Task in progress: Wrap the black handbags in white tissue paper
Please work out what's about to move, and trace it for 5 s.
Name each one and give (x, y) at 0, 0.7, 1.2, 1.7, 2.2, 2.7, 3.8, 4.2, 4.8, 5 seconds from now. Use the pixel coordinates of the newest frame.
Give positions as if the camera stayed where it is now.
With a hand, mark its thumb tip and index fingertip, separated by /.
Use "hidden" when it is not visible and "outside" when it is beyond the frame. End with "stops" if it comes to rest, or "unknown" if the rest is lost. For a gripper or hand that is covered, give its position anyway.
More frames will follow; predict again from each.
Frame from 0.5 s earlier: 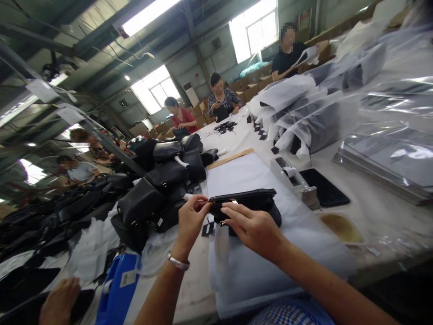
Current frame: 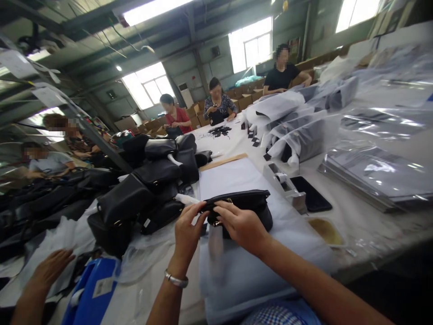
black handbag with gold zipper: (238, 208) (229, 215) (221, 214) (225, 214) (233, 219) (238, 214) (240, 214) (242, 215) stops
left hand: (206, 212)/(205, 202) (211, 216)/(209, 210) (209, 221)/(202, 213) (205, 221)/(205, 207) (205, 215)/(206, 208) (231, 238)/(195, 220) (218, 233)/(210, 222) (220, 233)/(216, 230) (216, 227)/(216, 224) (215, 224)/(213, 221)
right hand: (221, 218)/(213, 209) (235, 201)/(233, 201) (202, 215)/(208, 217) (200, 221)/(201, 222) (248, 205)/(248, 191) (254, 203)/(255, 180) (254, 209)/(252, 198) (256, 218)/(249, 200) (257, 213)/(251, 207) (256, 213)/(251, 207)

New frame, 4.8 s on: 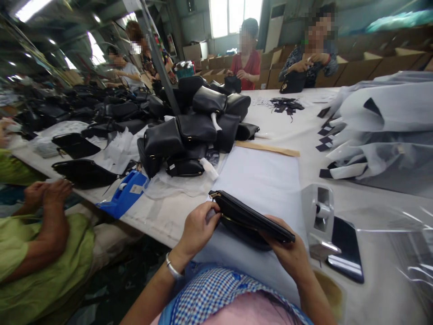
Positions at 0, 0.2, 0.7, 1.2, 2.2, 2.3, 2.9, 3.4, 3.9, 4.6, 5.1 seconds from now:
black handbag with gold zipper: (250, 219) (250, 218) (244, 219) (249, 182) (250, 191) stops
white tissue paper sheet: (257, 194) (257, 194) (257, 194) (257, 194) (257, 194) (257, 194) (257, 194) (257, 194) (257, 194) (254, 160) (251, 158)
left hand: (218, 214)/(219, 211) (219, 211)/(218, 207) (217, 222)/(221, 192) (201, 184)/(218, 177) (241, 209)/(247, 192) (241, 210)/(247, 192) (241, 209)/(247, 192) (236, 207)/(246, 191) (241, 212)/(246, 196) (242, 215)/(246, 195) (235, 200)/(246, 196)
right hand: (263, 231)/(262, 220) (263, 230)/(262, 219) (264, 236)/(262, 212) (278, 200)/(263, 189) (344, 270)/(344, 256) (339, 291)/(341, 278) (324, 292)/(333, 286) (285, 193)/(282, 182) (267, 163)/(269, 157) (275, 159)/(273, 156) (276, 157)/(275, 158)

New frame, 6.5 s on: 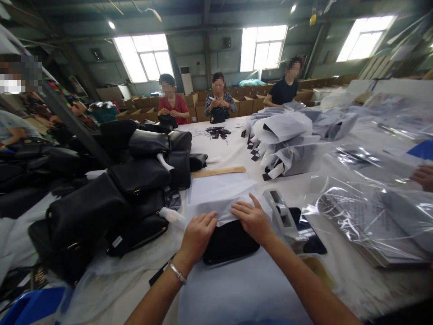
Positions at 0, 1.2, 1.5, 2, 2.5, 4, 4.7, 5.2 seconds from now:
black handbag with gold zipper: (230, 239) (231, 239) (237, 248) (235, 250) (233, 244) (237, 250) (235, 256) (235, 256)
white tissue paper sheet: (227, 203) (235, 218) (236, 227) (235, 233) (234, 235) (240, 258) (238, 259) (240, 263)
left hand: (213, 224)/(216, 223) (216, 227)/(218, 227) (219, 252)/(223, 251) (230, 264)/(228, 259) (230, 264)/(234, 246) (225, 253)/(226, 252) (227, 254)/(223, 248) (232, 259)/(222, 249)
right hand: (239, 214)/(228, 213) (250, 239)/(255, 222) (260, 255)/(259, 246) (242, 267)/(238, 239) (252, 270)/(244, 254) (251, 259)/(248, 236) (255, 260)/(248, 247) (252, 251)/(251, 244)

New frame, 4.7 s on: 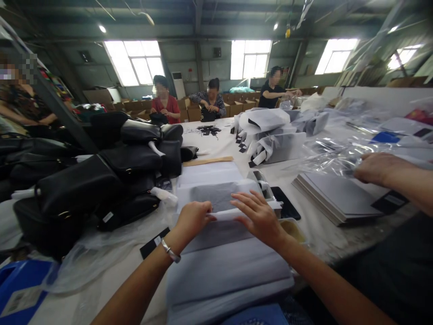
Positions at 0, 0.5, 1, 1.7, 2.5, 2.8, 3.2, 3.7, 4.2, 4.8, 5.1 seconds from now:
left hand: (213, 218)/(210, 214) (217, 220)/(209, 214) (216, 205)/(206, 217) (216, 203)/(205, 215) (216, 206)/(207, 213) (217, 217)/(211, 210) (208, 216)/(206, 211) (204, 205)/(202, 200) (217, 213)/(223, 205) stops
right hand: (236, 215)/(230, 204) (234, 210)/(233, 203) (241, 205)/(233, 206) (229, 217)/(226, 210) (236, 217)/(225, 201) (230, 212)/(228, 208) (235, 201)/(232, 202) (229, 198)/(231, 199) (228, 196)/(231, 194) (276, 194)/(274, 197) (273, 193)/(272, 196)

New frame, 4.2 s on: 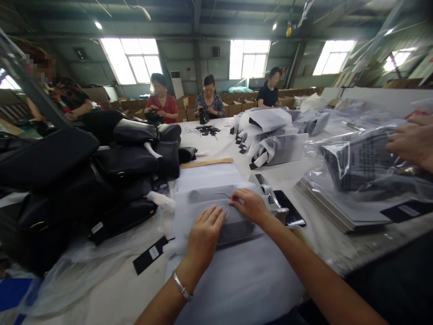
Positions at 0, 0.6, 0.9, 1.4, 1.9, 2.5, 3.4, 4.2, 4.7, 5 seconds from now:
piece of clear tape: hidden hidden hidden (285, 221) (286, 217) (285, 215) (229, 198) hidden hidden hidden
right hand: (230, 202)/(233, 200) (281, 200)/(278, 203) (278, 199)/(276, 203) (291, 221)/(288, 223) (290, 217)/(289, 222) (299, 220)/(287, 215) (233, 200)/(237, 196) (277, 199)/(275, 203) (291, 217)/(288, 221) (291, 218)/(289, 219)

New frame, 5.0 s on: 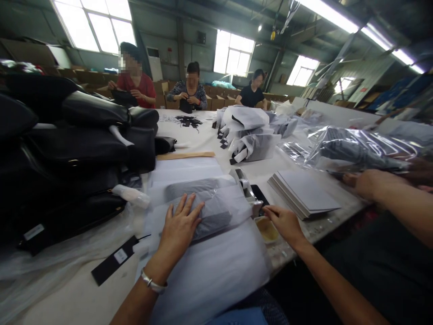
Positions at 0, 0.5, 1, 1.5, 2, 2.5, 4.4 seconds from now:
black handbag with gold zipper: (199, 208) (198, 209) (192, 214) (194, 210) (199, 209) (190, 183) hidden
white tissue paper sheet: (202, 208) (200, 209) (193, 214) (195, 209) (199, 209) (191, 184) hidden
piece of clear tape: (261, 209) (231, 204) (176, 194) hidden hidden hidden hidden
left hand: (196, 217)/(203, 204) (192, 211)/(194, 192) (176, 203)/(172, 182) (174, 204)/(171, 185) (204, 198)/(204, 183) (171, 195)/(166, 177) outside
right hand: (265, 210)/(262, 211) (242, 207)/(230, 205) (186, 198)/(171, 192) (193, 181)/(193, 169) (219, 231)/(208, 208) (211, 190)/(205, 173) (192, 201)/(186, 197)

